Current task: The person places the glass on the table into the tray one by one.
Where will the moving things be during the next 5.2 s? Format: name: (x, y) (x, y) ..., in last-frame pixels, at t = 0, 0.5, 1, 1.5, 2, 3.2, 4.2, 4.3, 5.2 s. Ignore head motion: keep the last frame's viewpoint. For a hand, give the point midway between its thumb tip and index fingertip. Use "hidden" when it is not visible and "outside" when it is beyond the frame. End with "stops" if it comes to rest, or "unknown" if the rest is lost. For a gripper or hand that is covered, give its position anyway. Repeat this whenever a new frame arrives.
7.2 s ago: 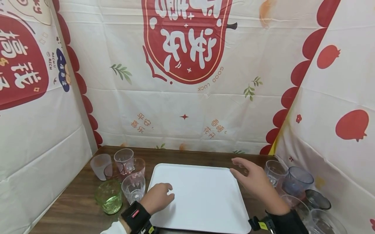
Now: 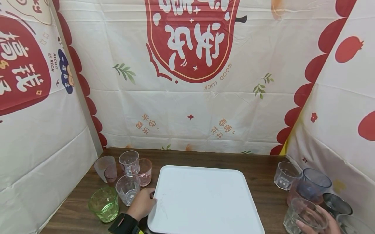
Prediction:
clear faceted glass: hidden (299, 217) (292, 213) (284, 209) (276, 205) (249, 194) (231, 187) (230, 186) (210, 179)

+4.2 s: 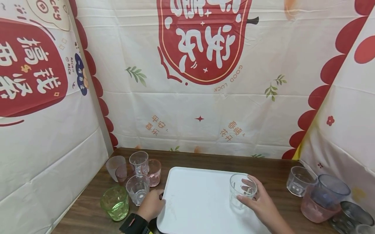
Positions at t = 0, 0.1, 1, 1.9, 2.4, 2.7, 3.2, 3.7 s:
clear faceted glass: (242, 191) (240, 190) (219, 182) (199, 174) (192, 171) (189, 169) (182, 168) (181, 168)
right hand: (248, 184) (246, 184) (226, 174) (205, 166) (198, 164) (194, 162) (188, 162) (194, 157)

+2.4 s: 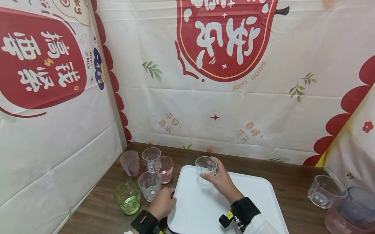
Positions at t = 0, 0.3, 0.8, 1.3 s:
clear faceted glass: (206, 172) (202, 170) (195, 167) (194, 168)
right hand: (212, 165) (208, 162) (201, 162) (208, 157)

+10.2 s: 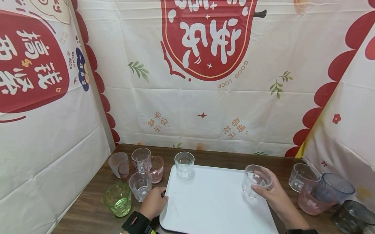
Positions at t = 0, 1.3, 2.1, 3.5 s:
clear purplish faceted glass: (256, 181) (217, 172) (208, 170) (208, 169)
right hand: (262, 176) (224, 166) (213, 164) (229, 161)

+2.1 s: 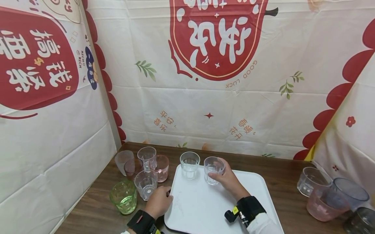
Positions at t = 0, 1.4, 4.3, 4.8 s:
right hand: (219, 165) (236, 163) unknown

